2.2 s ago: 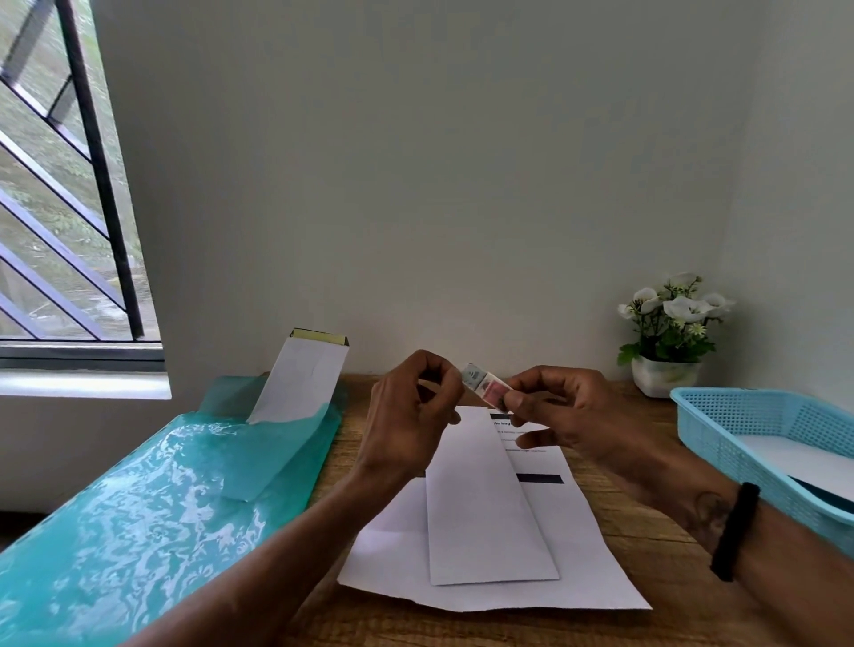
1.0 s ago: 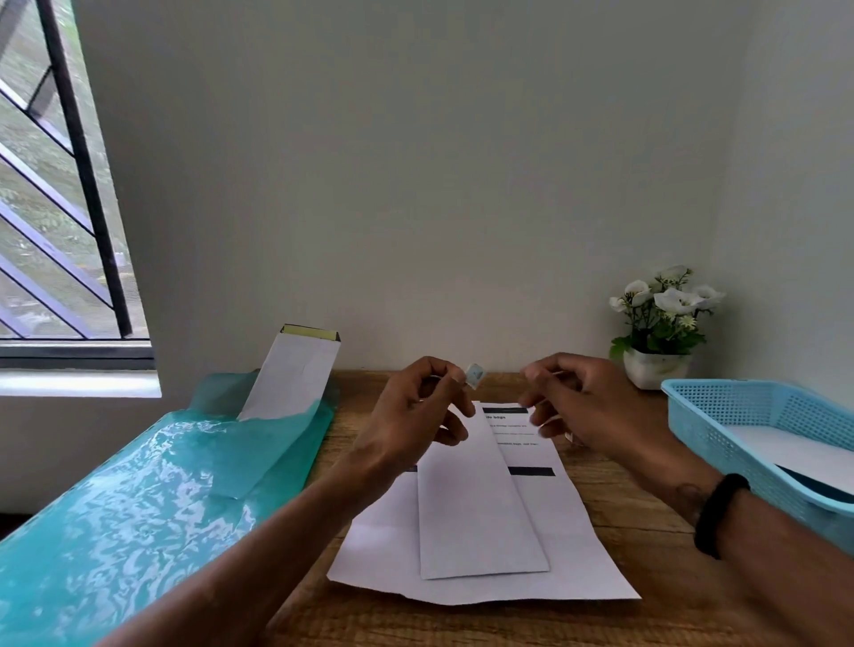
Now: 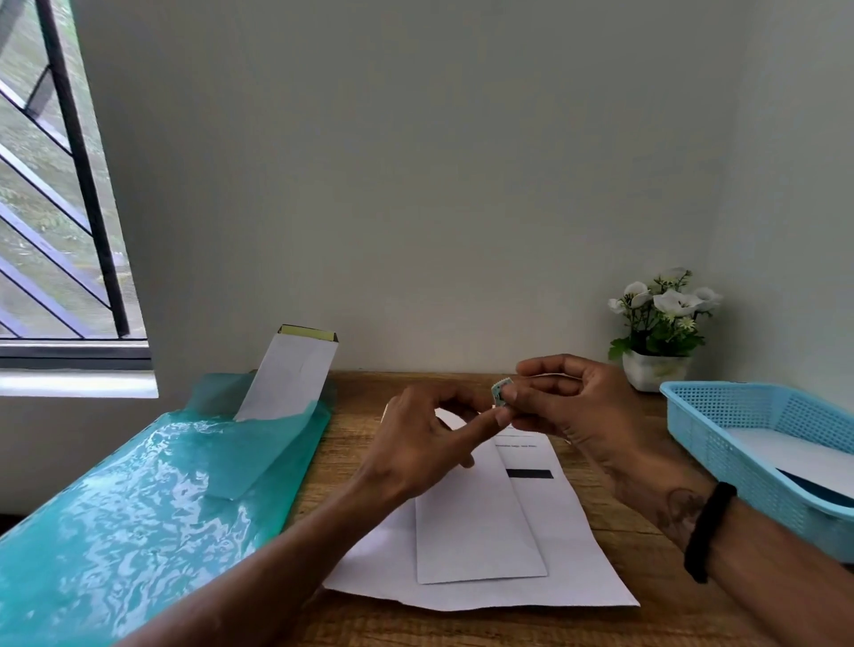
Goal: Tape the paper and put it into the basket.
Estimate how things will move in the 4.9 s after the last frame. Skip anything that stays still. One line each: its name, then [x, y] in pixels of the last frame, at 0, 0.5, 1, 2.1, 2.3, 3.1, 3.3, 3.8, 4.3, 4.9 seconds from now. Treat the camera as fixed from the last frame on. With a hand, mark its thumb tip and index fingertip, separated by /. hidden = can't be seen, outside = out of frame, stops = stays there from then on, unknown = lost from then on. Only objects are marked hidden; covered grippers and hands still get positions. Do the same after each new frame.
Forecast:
teal stamp-like tape piece: [500, 391] [487, 396] [488, 402] [481, 407] [482, 413] [487, 415] [487, 401] [539, 352] [512, 381] [493, 437]
closed white envelope: [474, 502] [474, 502] [474, 502] [474, 502] [474, 502] [471, 494] [470, 484] [476, 434] [425, 350] [446, 349]
left hand: [503, 406]/[490, 409] [472, 388]/[473, 394] [483, 400]/[482, 407] [482, 404]/[464, 416] [481, 407]/[465, 420] [441, 366]/[426, 373] [458, 404]/[418, 382] [478, 402]/[469, 397] [453, 392]/[448, 385] [471, 412]/[463, 395]
right hand: [510, 392]/[521, 372] [495, 406]/[501, 390] [497, 412]/[499, 405] [490, 419]/[495, 413] [489, 425]/[494, 416] [495, 439]/[495, 403] [493, 431]/[508, 381] [505, 400]/[600, 329] [514, 372]/[532, 331] [491, 432]/[502, 386]

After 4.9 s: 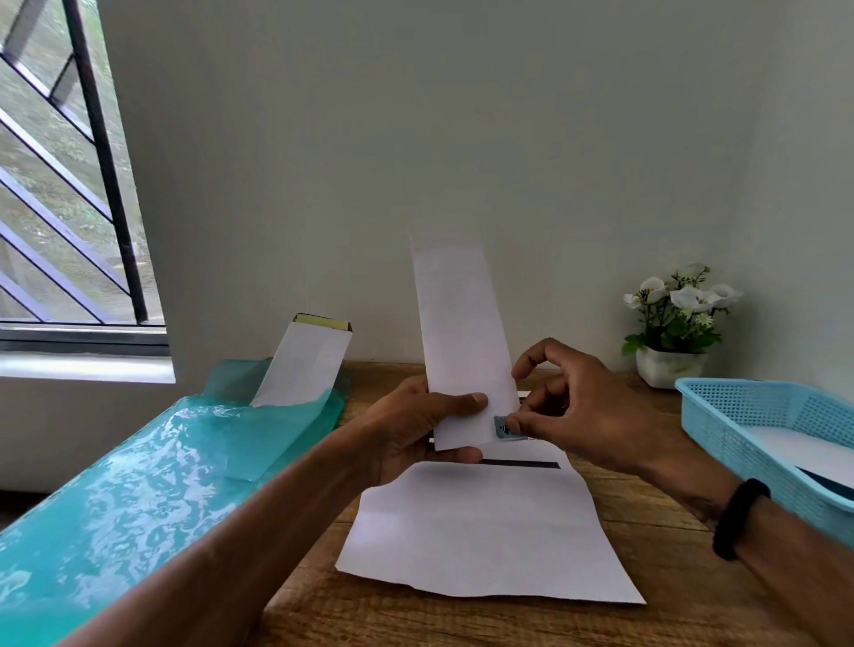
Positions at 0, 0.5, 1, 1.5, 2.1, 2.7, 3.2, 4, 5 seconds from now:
teal stamp-like tape piece: [507, 427] [504, 428] [496, 424] [505, 414] [499, 416] [501, 456] [489, 443] [778, 178] hidden
closed white envelope: [463, 339] [463, 339] [464, 328] [468, 314] [465, 333] [450, 372] [541, 320] outside outside
left hand: [486, 402]/[477, 385] [494, 424]/[482, 389] [496, 416]/[482, 383] [495, 415]/[478, 386] [485, 398]/[470, 375] [429, 337]/[420, 333] [532, 291]/[513, 289] outside outside
right hand: [506, 422]/[517, 377] [501, 421]/[513, 377] [500, 419]/[519, 374] [511, 419]/[517, 373] [519, 434]/[513, 391] [526, 359]/[530, 330] [592, 184]/[578, 157] outside outside

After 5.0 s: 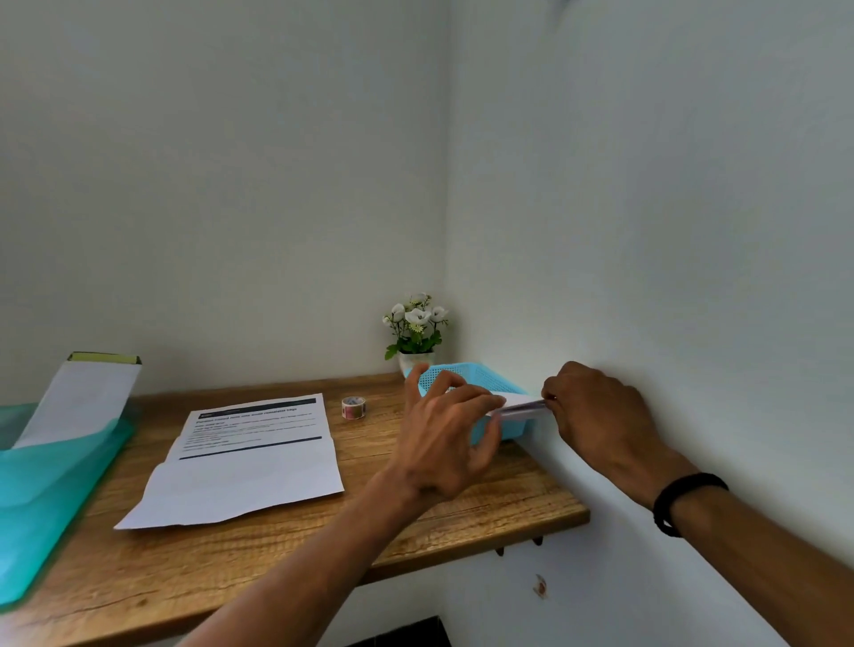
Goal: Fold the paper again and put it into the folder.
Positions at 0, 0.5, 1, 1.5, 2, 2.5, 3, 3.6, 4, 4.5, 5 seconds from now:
closed white envelope: [515, 402] [512, 399] [387, 380] stops
printed paper sheet: [246, 456] [246, 456] [246, 456] [247, 459] [248, 462] [246, 448] [258, 459] [265, 460] [260, 462] [261, 444] [238, 436]
left hand: [500, 421]/[502, 398] [500, 418]/[500, 405] [339, 370]/[341, 371] [168, 397]/[161, 410] [195, 410]/[190, 409] [191, 403]/[194, 398] [184, 409]/[191, 401] [185, 408]/[197, 395] [187, 400]/[202, 404] [202, 399]/[202, 387] [180, 406]/[178, 392]
right hand: [552, 401]/[543, 396] [539, 406]/[532, 395] [361, 382]/[366, 378] [266, 419]/[280, 407] [275, 432]/[295, 408] [302, 392]/[319, 373] [317, 392]/[317, 380] [320, 395]/[313, 383] [330, 383]/[310, 384] [309, 391]/[323, 361] [306, 398]/[310, 377]

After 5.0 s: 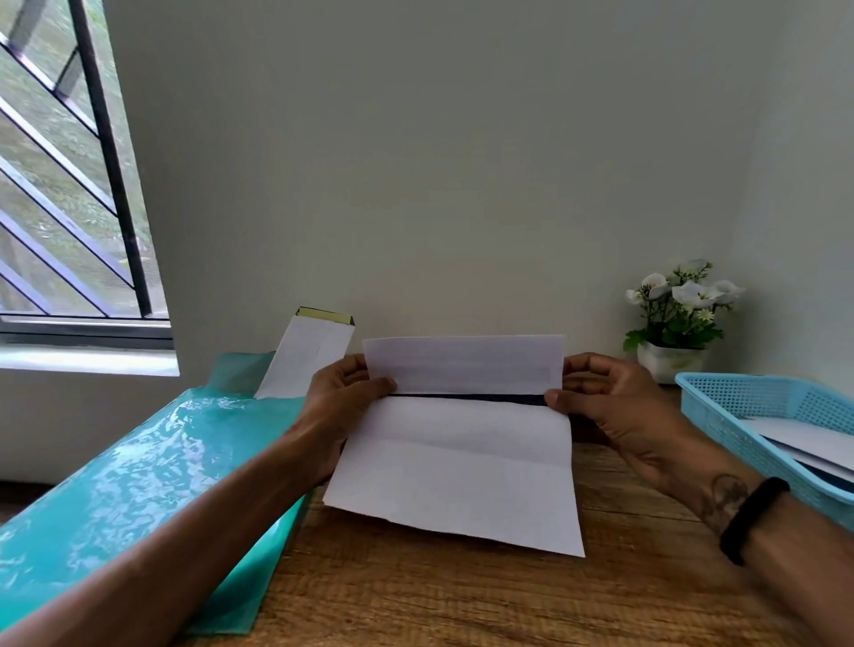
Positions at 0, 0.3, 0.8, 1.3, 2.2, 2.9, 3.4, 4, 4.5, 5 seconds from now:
printed paper sheet: [462, 440] [469, 440] [468, 404] [482, 381] [479, 389] [474, 423] [455, 435] [457, 430] [548, 323] [520, 357]
white envelope with yellow flap: [296, 374] [296, 374] [296, 374] [296, 374] [296, 374] [312, 366] [307, 373] [314, 268] [295, 347] [308, 380]
left hand: [395, 386]/[391, 367] [383, 390]/[401, 378] [371, 354]/[390, 344] [388, 379]/[397, 373] [405, 370]/[398, 360] [287, 352]/[269, 346] [277, 359]/[280, 357] [258, 240]/[264, 231] [306, 292]/[319, 302] [352, 313]/[348, 344]
right hand: [545, 401]/[549, 371] [561, 383]/[548, 373] [540, 414]/[541, 369] [547, 402]/[550, 376] [524, 405]/[526, 386] [507, 434]/[519, 409] [496, 432]/[512, 407] [504, 426]/[520, 409] [576, 359]/[585, 356] [566, 363]/[581, 354]

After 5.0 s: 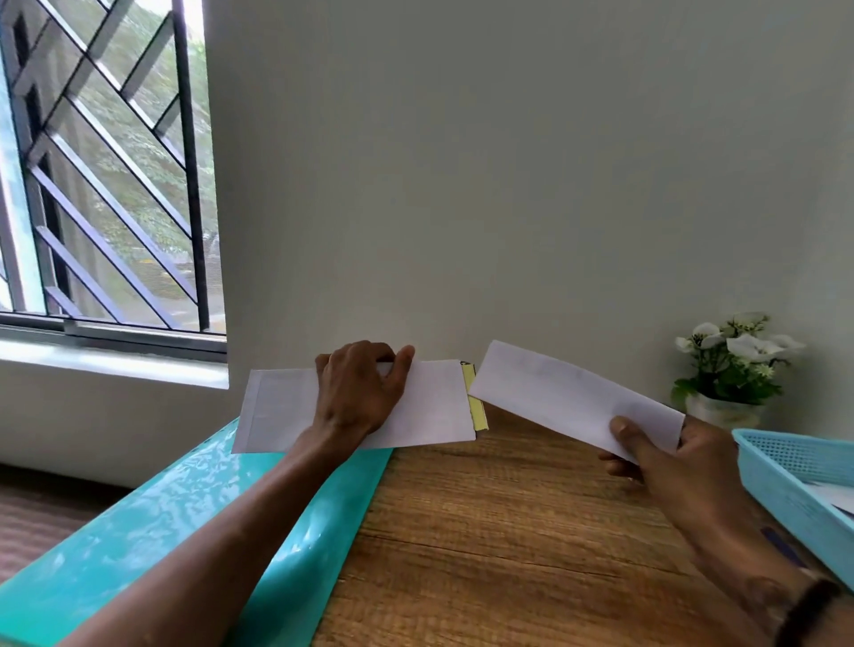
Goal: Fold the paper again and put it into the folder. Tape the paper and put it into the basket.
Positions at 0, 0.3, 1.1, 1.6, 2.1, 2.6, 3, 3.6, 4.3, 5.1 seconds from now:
printed paper sheet: [576, 402] [573, 400] [550, 446] [578, 447] [569, 427] hidden hidden hidden hidden hidden
white envelope with yellow flap: [360, 406] [359, 408] [396, 425] [434, 428] [430, 412] [452, 411] [469, 416] [530, 558] [585, 601] [569, 590]
left hand: [407, 344]/[399, 374] [402, 342]/[394, 379] [464, 378]/[448, 385] [488, 472]/[496, 380] [493, 459]/[487, 364] [509, 457]/[504, 361] [532, 463]/[525, 365] [532, 428]/[538, 428] [551, 454]/[543, 439] [530, 444]/[524, 440]
right hand: [622, 410]/[635, 402] [615, 412]/[625, 405] [579, 450]/[592, 435] [583, 434]/[583, 429] [596, 432]/[602, 425] [555, 440]/[543, 411] [549, 465]/[544, 435] [592, 438]/[594, 421] [575, 431]/[563, 435] [534, 471]/[509, 450]

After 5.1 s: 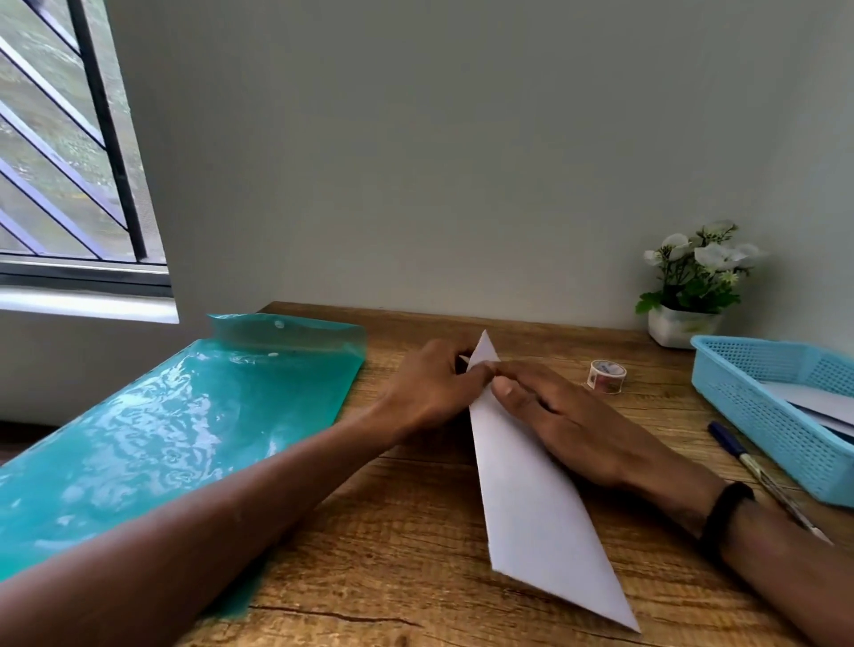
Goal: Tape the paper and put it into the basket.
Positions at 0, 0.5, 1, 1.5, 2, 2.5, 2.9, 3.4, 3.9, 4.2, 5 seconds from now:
small patterned tape roll: [606, 378] [575, 367] [547, 358] [516, 341] [510, 346] [505, 342] [504, 343] [512, 351] [506, 345] [503, 348] [445, 339]
white envelope with yellow flap: [531, 487] [505, 458] [530, 460] stops
left hand: [496, 357]/[490, 355] [472, 391]/[476, 364] [505, 346]/[504, 333] [489, 340]/[505, 329] [495, 340]/[507, 327] [507, 372]/[504, 322] [507, 369]/[504, 323] [515, 374]/[515, 326] [510, 367]/[508, 327] [509, 371]/[510, 331] [462, 359]/[432, 347]
right hand: [500, 380]/[474, 364] [535, 376]/[533, 343] [529, 379]/[532, 313] [515, 365]/[522, 318] [521, 361]/[519, 333] [529, 349]/[528, 344] [527, 350]/[526, 331] [534, 348]/[535, 346] [530, 345]/[533, 343] [519, 358]/[522, 336] [545, 343]/[543, 342]

